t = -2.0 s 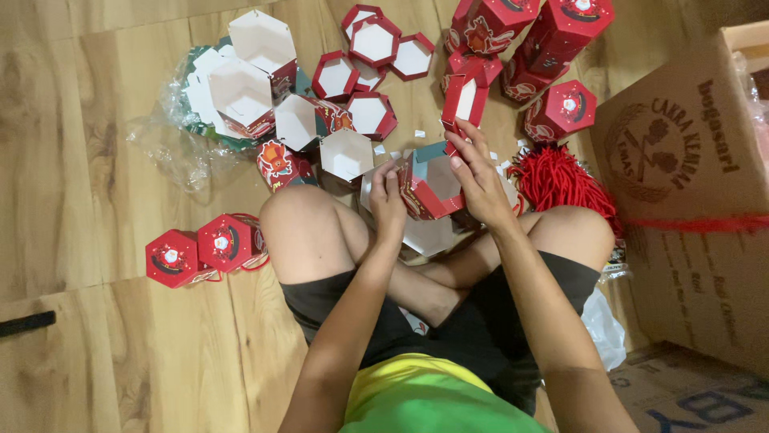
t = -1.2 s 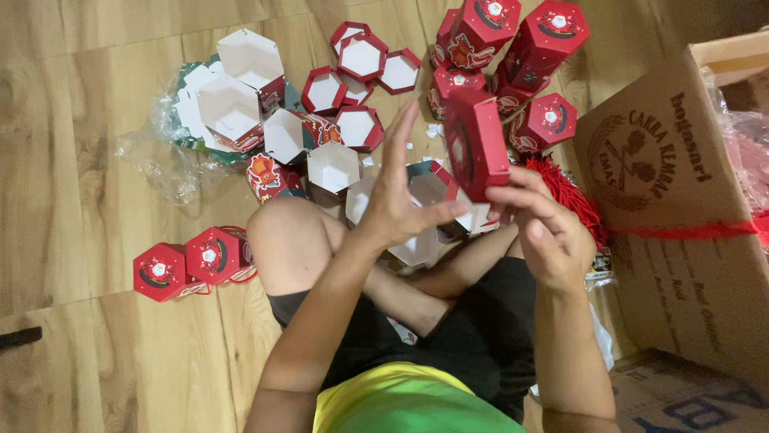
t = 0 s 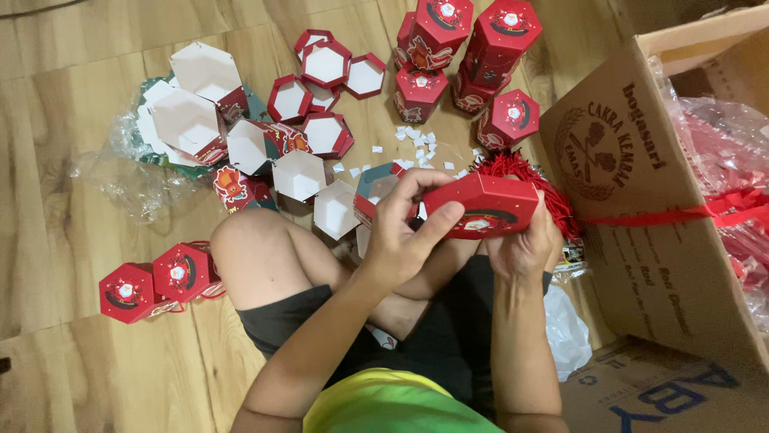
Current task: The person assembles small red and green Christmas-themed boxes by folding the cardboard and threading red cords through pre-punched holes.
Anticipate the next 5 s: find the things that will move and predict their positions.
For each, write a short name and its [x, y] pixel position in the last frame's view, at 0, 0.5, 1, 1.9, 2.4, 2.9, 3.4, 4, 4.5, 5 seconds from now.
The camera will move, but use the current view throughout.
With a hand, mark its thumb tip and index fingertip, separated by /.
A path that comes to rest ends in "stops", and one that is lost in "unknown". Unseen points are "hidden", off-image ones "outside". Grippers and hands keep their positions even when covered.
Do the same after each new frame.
red hexagonal box lid: [481, 207] [490, 246] [497, 243] [495, 250] [489, 236] [460, 221] [402, 231] [239, 250] [233, 258] [233, 258]
red cord: hidden hidden hidden hidden hidden hidden hidden [508, 168] [552, 167] [446, 260]
left hand: [454, 213]/[451, 183] [481, 288]/[487, 277] [476, 291]/[475, 288] [473, 292]/[485, 296] [484, 299]/[483, 289] [467, 290]/[443, 284] [437, 271]/[401, 286] [278, 255]/[253, 271] [335, 231]/[330, 238] [438, 264]/[446, 251]
right hand: [543, 202]/[514, 214] [587, 256]/[536, 267] [523, 312]/[522, 306] [528, 338]/[526, 309] [531, 294]/[520, 292] [477, 267]/[478, 271] [488, 187]/[467, 199] [513, 177]/[515, 174] [566, 172]/[560, 167] [456, 264]/[453, 251]

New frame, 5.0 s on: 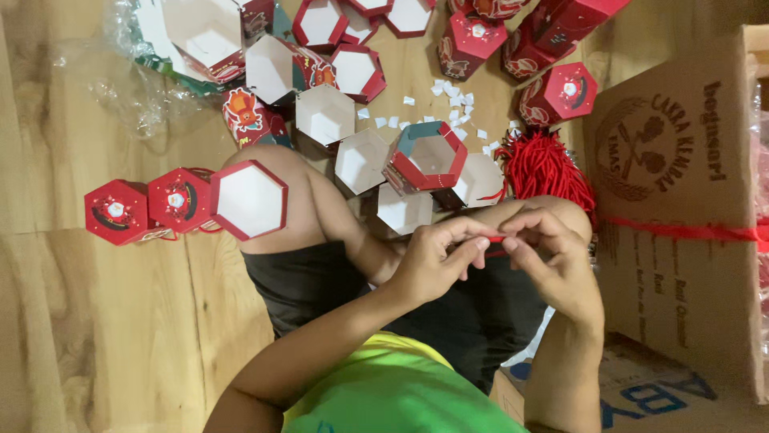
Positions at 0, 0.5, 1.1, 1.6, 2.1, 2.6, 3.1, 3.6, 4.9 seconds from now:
red and green hexagonal Christmas box: [427, 158] [436, 151] [485, 152] [492, 175] [502, 186] [503, 187] [506, 190] [504, 197] [488, 142]
red cord: [495, 243] [491, 237] [547, 210] [583, 219] [594, 223] [605, 229] [616, 234] hidden [536, 203]
left hand: [487, 246]/[497, 234] [433, 193]/[441, 169] [470, 176]/[478, 157] [469, 213]/[464, 202] [486, 252]/[453, 239] [486, 255]/[458, 247] [478, 261]/[446, 254] [478, 266]/[447, 258] [481, 179]/[476, 176]
right hand: [504, 249]/[502, 235] [485, 217]/[487, 216] [527, 194]/[530, 189] [568, 192]/[567, 182] [550, 220]/[540, 224] [543, 230]/[533, 232] [593, 209]/[579, 203] [585, 235]/[550, 132] [510, 174]/[513, 171]

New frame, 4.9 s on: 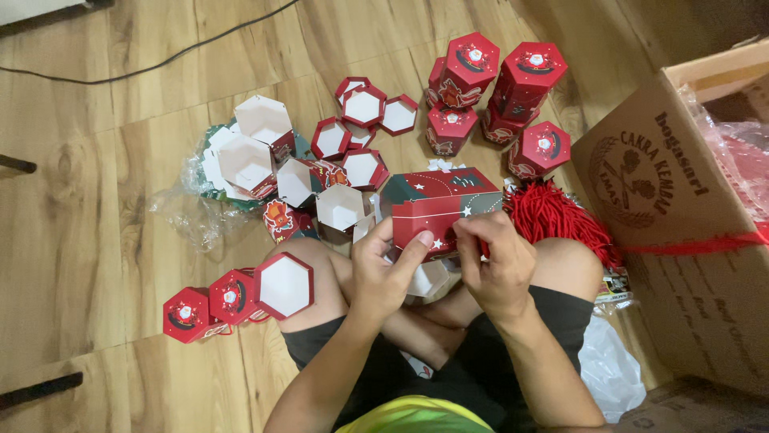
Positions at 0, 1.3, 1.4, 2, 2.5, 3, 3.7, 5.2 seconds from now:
red and green hexagonal Christmas box: [440, 209] [441, 205] [441, 205] [448, 205] [446, 201] [442, 203] [457, 211] [477, 187]
red cord: [483, 248] [489, 241] [488, 245] [481, 253] hidden hidden [479, 251] [452, 238]
left hand: [433, 238]/[431, 236] [432, 237]/[435, 227] [432, 237]/[434, 227] [435, 236]/[439, 228] [431, 235]/[435, 228] [415, 229]/[425, 218] [427, 251]/[441, 247] [147, 372]/[217, 360]
right hand: [459, 229]/[457, 227] [470, 226]/[478, 238] [467, 228]/[477, 240] [461, 222]/[464, 239] [449, 222]/[459, 225] [442, 240]/[444, 232] [499, 277]/[522, 170] [473, 229]/[512, 143]

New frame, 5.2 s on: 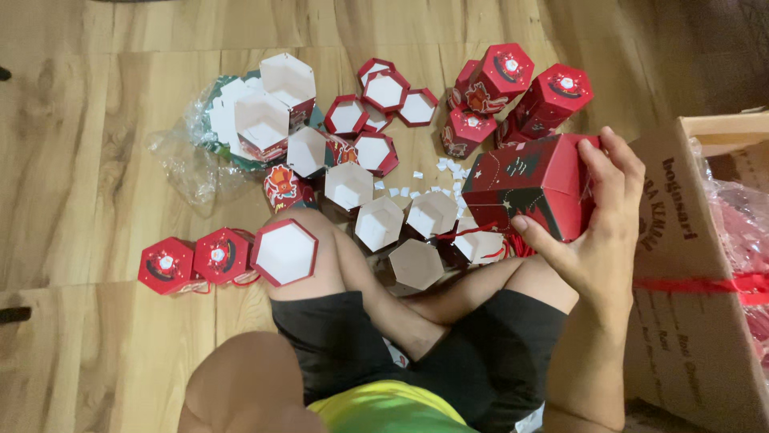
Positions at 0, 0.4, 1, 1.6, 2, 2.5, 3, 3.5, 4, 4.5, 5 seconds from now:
red and green hexagonal Christmas box: [531, 186] [515, 188] [525, 182] [485, 211] [472, 219] [430, 185] [439, 187] [445, 206] [456, 211] stops
red cord: [493, 231] [458, 242] [464, 228] [469, 263] [494, 253] [483, 235] [508, 222] [489, 240] [489, 225] [483, 226] [482, 225]
right hand: [515, 226]/[578, 151] [501, 227]/[557, 153] [552, 226]/[581, 182] [527, 218]/[464, 214] [511, 226]/[447, 227] [508, 270]/[511, 257] [542, 268]/[550, 242] [534, 235]/[533, 230] [504, 236]/[489, 213] [478, 242]/[462, 223] [488, 229]/[481, 218]

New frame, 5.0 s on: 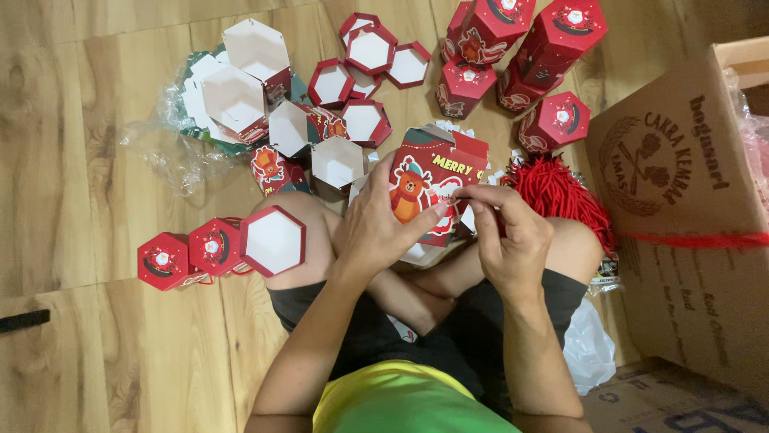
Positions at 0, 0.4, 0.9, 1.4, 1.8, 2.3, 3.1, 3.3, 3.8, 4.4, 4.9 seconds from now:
red and green hexagonal Christmas box: [436, 186] [438, 186] [441, 188] [441, 191] [458, 226] [439, 296] [409, 352] [410, 349] [413, 353] [408, 353] [381, 350]
red cord: [471, 202] [486, 211] [462, 205] [458, 204] [472, 247] [468, 311] [409, 359] [410, 358] [413, 361] [408, 364] [380, 369]
left hand: [445, 218]/[399, 158] [447, 220]/[397, 155] [450, 225]/[402, 160] [450, 226]/[406, 164] [448, 258]/[432, 192] [440, 297]/[452, 249] [403, 336]/[429, 295] [400, 335]/[427, 294] [403, 338]/[428, 294] [393, 345]/[411, 316] [360, 412]/[340, 323]
right hand: [478, 206]/[469, 194] [471, 198]/[466, 193] [464, 198]/[467, 196] [462, 219]/[458, 201] [518, 193]/[505, 185] [466, 265]/[454, 275] [447, 350]/[435, 369] [449, 346]/[432, 358] [449, 348]/[435, 354] [462, 331]/[461, 354] [408, 324]/[421, 326]

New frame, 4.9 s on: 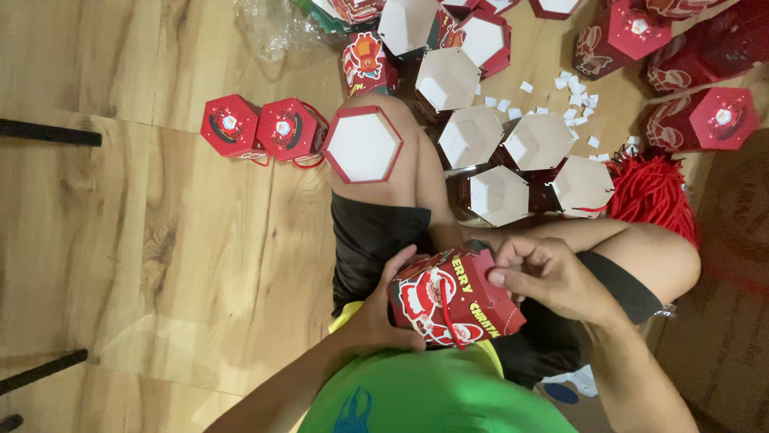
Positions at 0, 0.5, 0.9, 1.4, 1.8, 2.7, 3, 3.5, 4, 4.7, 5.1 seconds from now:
red and green hexagonal Christmas box: [455, 297] [475, 202] [341, 98] [381, 117] [385, 103] [469, 140] [485, 143] [505, 152] [546, 176] [565, 215] [574, 234]
red hexagonal box lid: [362, 144] [362, 144] [395, 166] [429, 188] [411, 187] [558, 128] [572, 145] [599, 147] [679, 171] [699, 175] [712, 205]
red cord: [449, 315] [526, 234] [438, 134] [322, 154] [332, 153] [423, 153] [440, 158] [464, 171] [553, 203] [608, 262] [619, 286]
left hand: [425, 349]/[413, 254] [479, 281]/[477, 152] [335, 223]/outside [266, 87]/[325, 62] [288, 104]/[342, 89] [400, 85]/[451, 83] [418, 88]/[468, 87] [443, 121]/[464, 67] [475, 214]/[464, 102] [514, 304]/[483, 214] [533, 334]/[494, 247]
right hand: [494, 283]/[506, 288] [518, 157]/[525, 161] [448, 177]/[446, 168] [451, 184]/[438, 173] [447, 170]/[444, 149] [512, 233]/[635, 71] [497, 236]/[618, 95] [543, 222]/[658, 94] [608, 243]/[747, 142] [687, 279]/[740, 199] [684, 302]/[725, 242]

